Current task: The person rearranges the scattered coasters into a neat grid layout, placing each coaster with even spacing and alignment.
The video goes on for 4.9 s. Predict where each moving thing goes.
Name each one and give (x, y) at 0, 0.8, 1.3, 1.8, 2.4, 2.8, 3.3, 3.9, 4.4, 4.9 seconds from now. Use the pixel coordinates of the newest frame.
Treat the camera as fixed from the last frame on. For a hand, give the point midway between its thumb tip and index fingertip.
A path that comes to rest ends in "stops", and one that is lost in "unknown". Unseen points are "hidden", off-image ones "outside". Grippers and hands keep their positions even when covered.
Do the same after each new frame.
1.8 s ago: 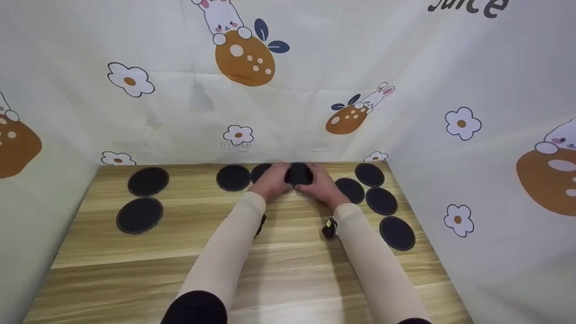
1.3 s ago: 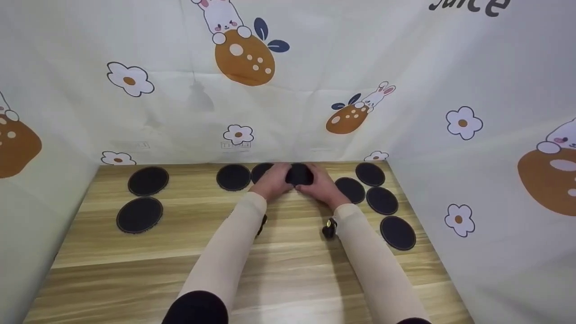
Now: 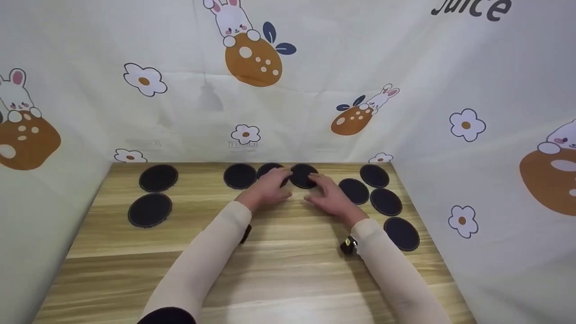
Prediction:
left hand: (288, 185) (251, 212) (240, 216) (231, 207) (231, 201) stops
right hand: (304, 189) (309, 207) (309, 210) (312, 213) (312, 216) (314, 217) (333, 208) (346, 191) stops

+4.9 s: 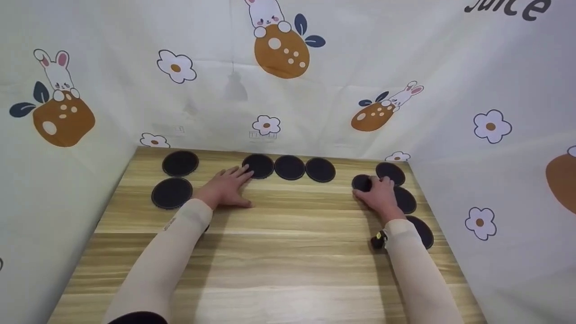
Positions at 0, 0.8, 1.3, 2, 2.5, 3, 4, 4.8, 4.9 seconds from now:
round black coaster: (364, 185) (362, 186) (356, 186) (337, 190) (326, 195) (322, 194) stops
right hand: (360, 187) (356, 188) (350, 189) (330, 194) (320, 198) (314, 198) stops

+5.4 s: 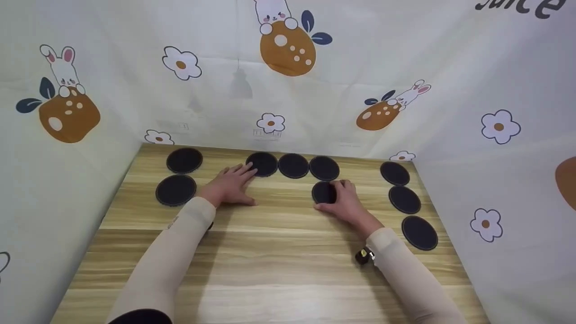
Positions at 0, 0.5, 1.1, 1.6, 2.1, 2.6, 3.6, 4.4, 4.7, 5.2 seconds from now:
round black coaster: (404, 200) (404, 200) (404, 200) (404, 200) (402, 197) (402, 195) (397, 195) (381, 187) (370, 185) (352, 184)
right hand: (319, 197) (327, 197) (354, 195) (389, 191) (397, 191) (396, 196) (392, 196) (376, 189) (365, 187) (346, 186)

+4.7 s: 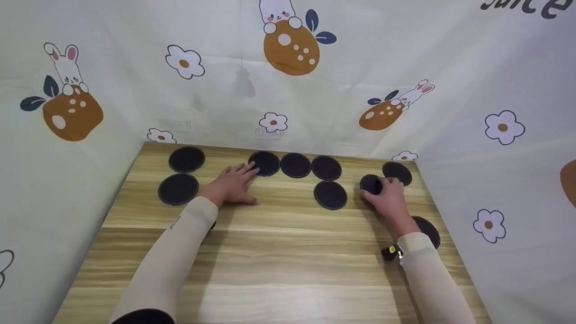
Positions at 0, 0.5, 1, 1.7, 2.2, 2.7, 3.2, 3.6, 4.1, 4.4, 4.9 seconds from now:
round black coaster: (373, 185) (354, 184) (337, 184) (314, 184) (303, 186) (296, 187) stops
right hand: (367, 187) (348, 186) (330, 186) (307, 187) (295, 190) (289, 190) stops

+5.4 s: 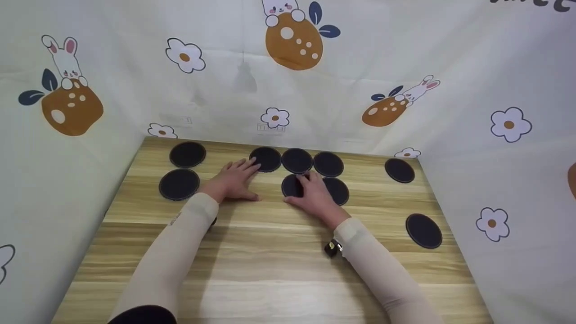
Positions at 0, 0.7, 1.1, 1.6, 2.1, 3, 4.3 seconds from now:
right hand: (287, 189) (327, 178) (330, 181) stops

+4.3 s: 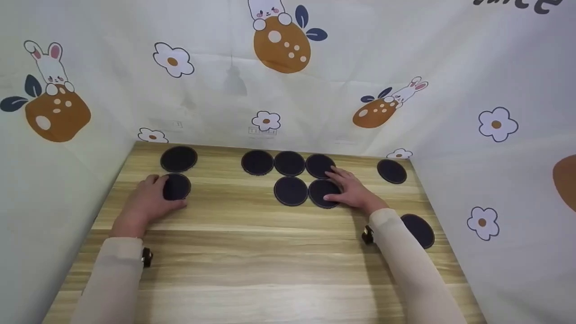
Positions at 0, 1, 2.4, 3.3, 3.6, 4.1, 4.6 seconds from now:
round black coaster: (175, 187) (179, 187) (224, 184) (246, 186) (251, 187) (256, 186) (258, 185)
left hand: (174, 192) (176, 193) (220, 188) (241, 191) (246, 191) (252, 190) (254, 190)

